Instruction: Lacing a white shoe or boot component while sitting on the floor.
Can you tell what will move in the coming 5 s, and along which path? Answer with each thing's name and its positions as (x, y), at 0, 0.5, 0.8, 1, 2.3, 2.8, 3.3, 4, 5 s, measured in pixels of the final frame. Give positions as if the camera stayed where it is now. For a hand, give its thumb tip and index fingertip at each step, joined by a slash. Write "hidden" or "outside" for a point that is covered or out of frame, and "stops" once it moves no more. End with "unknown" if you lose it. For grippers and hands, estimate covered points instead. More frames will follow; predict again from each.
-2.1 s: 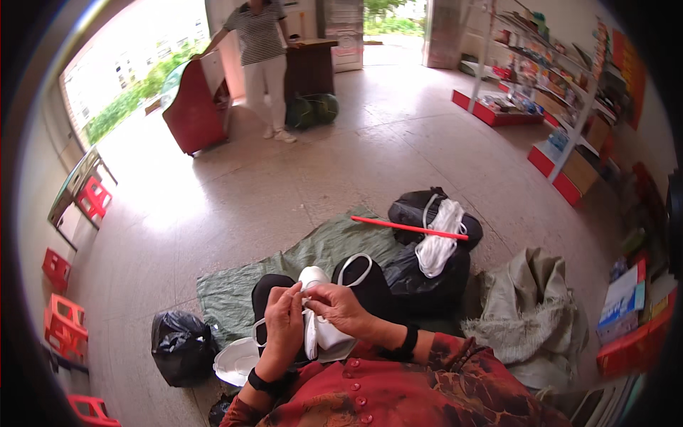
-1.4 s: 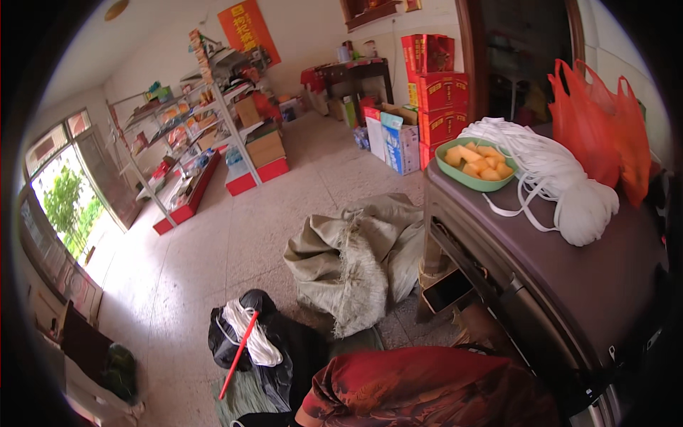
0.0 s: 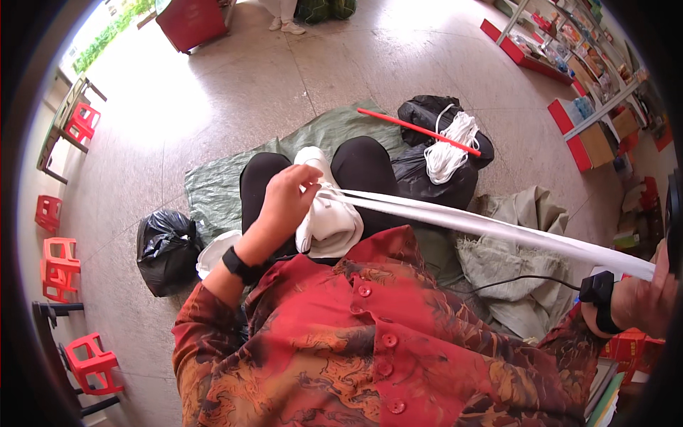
white shoe upper: (327, 209) (327, 208) (326, 211) (327, 210) (311, 207) (325, 204) (344, 200) (331, 201) (318, 205)
flat white shoelace: (427, 211) (434, 214) (437, 214) (439, 206) (448, 144) (538, 46) (349, 171) (324, 188) (319, 190)
left hand: (317, 186)/(321, 179) (312, 187)/(314, 174) (311, 183)/(316, 173) (316, 164)/(320, 152) (312, 164)/(311, 174) (344, 191)/(343, 170) (151, 171)/(160, 165) (296, 204)/(298, 203) (298, 211)/(296, 213)

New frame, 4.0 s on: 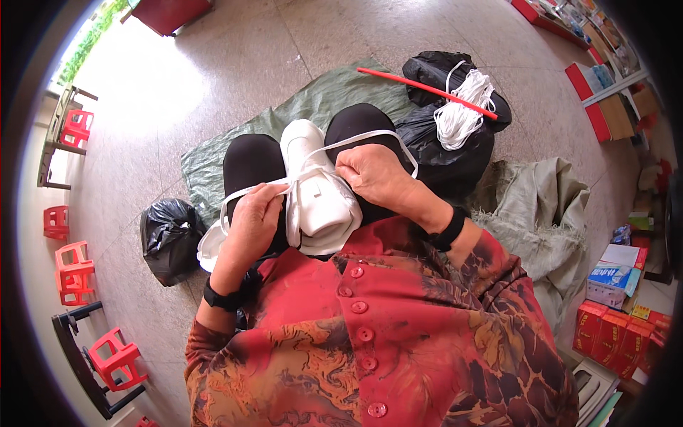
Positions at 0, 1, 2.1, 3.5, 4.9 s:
flat white shoelace: (315, 169) (309, 172) (307, 176) hidden (320, 183)
left hand: (283, 193)/(286, 189) (287, 199)/(286, 199) (290, 191)/(291, 188) (309, 170)/(306, 167) (251, 181)/(254, 207)
right hand: (341, 169)/(342, 170) (342, 173)/(346, 173) (344, 176)/(347, 176) (338, 157)/(338, 155) (425, 116)/(413, 107)

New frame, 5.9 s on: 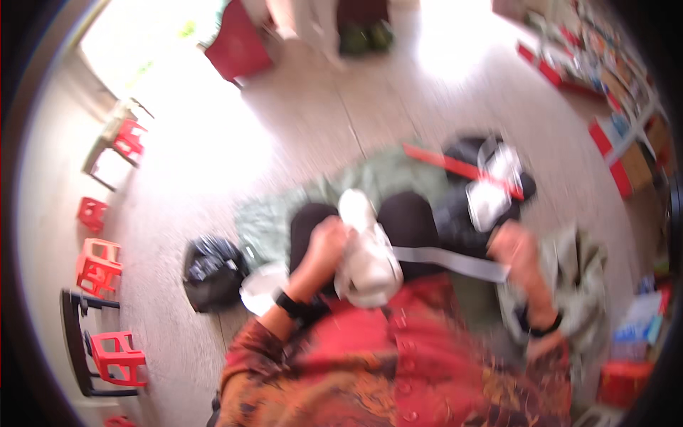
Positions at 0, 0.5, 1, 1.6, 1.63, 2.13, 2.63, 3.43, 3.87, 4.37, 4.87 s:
white shoe upper: (365, 252) (367, 253) (364, 283) (364, 262) (364, 262) (364, 264) (364, 263) (364, 265) (352, 262) (366, 254) (365, 260)
flat white shoelace: (422, 254) (387, 252) (315, 282) (371, 253) (371, 253) (366, 252) (363, 253) (359, 259) (417, 249) (432, 246) (362, 252)
left hand: (350, 235)/(350, 236) (359, 235)/(369, 230) (360, 234)/(375, 221) (270, 239)/(267, 261) (269, 240)/(265, 260) (209, 230)/(216, 240) (335, 263)/(338, 260) (336, 266)/(336, 264) (322, 263)/(326, 267) (340, 256)/(341, 257) (339, 262)/(340, 263)
right hand: (498, 244)/(499, 251) (366, 282)/(363, 271) (354, 269)/(356, 270) (558, 154)/(552, 154) (550, 160)/(546, 160) (394, 254)/(392, 255) (386, 251)/(387, 251) (384, 257)/(388, 256) (366, 268)/(365, 259) (380, 263)/(377, 254) (384, 256)/(386, 254)

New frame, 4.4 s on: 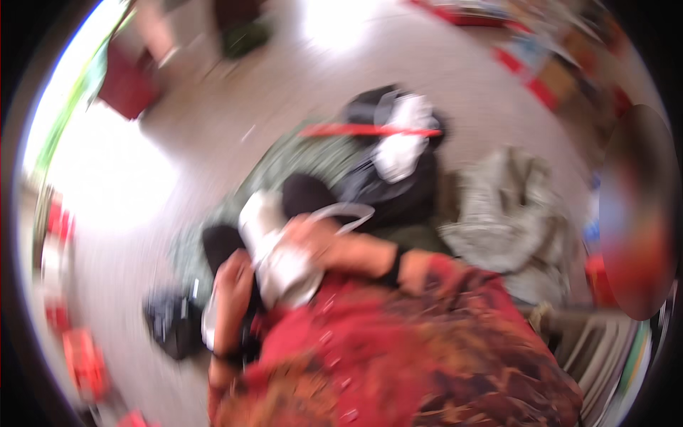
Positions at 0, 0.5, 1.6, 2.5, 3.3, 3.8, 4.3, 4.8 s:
flat white shoelace: (336, 216) (267, 254) (274, 254) (285, 244) (289, 242) (286, 237) (265, 259) (267, 256)
left hand: (249, 266)/(251, 267) (251, 272)/(253, 273) (262, 276)/(258, 270) (268, 264)/(264, 266) (267, 267)/(265, 257) (278, 259)/(276, 250) (207, 218)/(204, 215) (234, 200)/(227, 196)
right hand: (292, 255)/(287, 247) (290, 247)/(291, 244) (297, 260)/(293, 256) (313, 199)/(312, 202) (316, 228)/(314, 228) (299, 255)/(296, 251) (291, 258)/(287, 254) (257, 248)/(259, 243)

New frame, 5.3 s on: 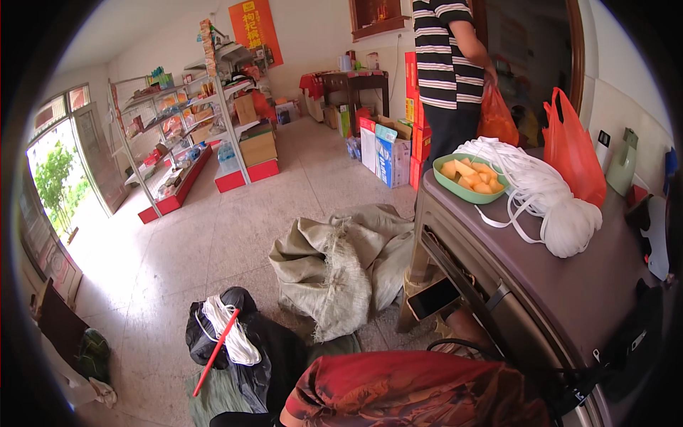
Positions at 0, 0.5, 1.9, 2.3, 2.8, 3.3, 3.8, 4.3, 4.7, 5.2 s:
left hand: (211, 400)/(205, 396) outside outside outside outside outside outside outside outside outside
right hand: outside outside outside (211, 341)/(205, 340) (218, 337)/(212, 337) (262, 361)/(258, 364) outside outside outside outside

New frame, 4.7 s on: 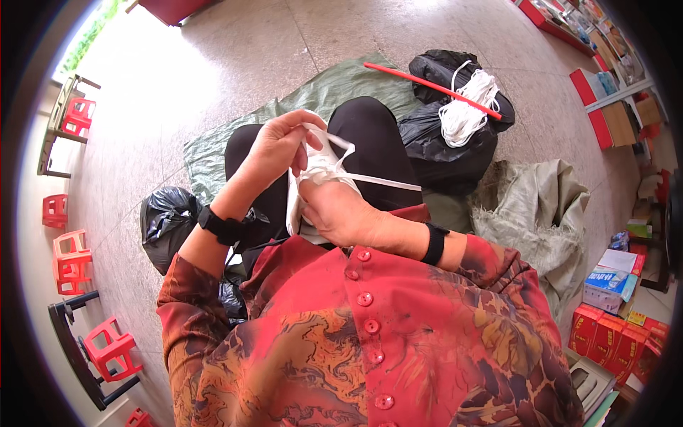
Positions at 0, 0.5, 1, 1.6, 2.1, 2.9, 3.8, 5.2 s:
white shoe upper: (318, 171) (321, 178) (319, 215) (303, 129) (316, 179) stops
flat white shoelace: (337, 169) (333, 175) (274, 162) (295, 170) (304, 174) (310, 180) (323, 165) (314, 172)
left hand: (300, 133)/(321, 128) (320, 140)/(332, 134) (315, 153)/(308, 146) (318, 124)/(325, 134) (207, 178)/(218, 210) (309, 212)/(308, 190) (300, 188)/(299, 183) (258, 181)/(264, 171)
right hand: (302, 204)/(308, 198) (213, 255)/(227, 252) (281, 142)/(285, 168) (107, 226)/(140, 238) (335, 146)/(340, 143) (352, 179)/(339, 175) (346, 124)/(341, 141) (346, 168)/(344, 162)

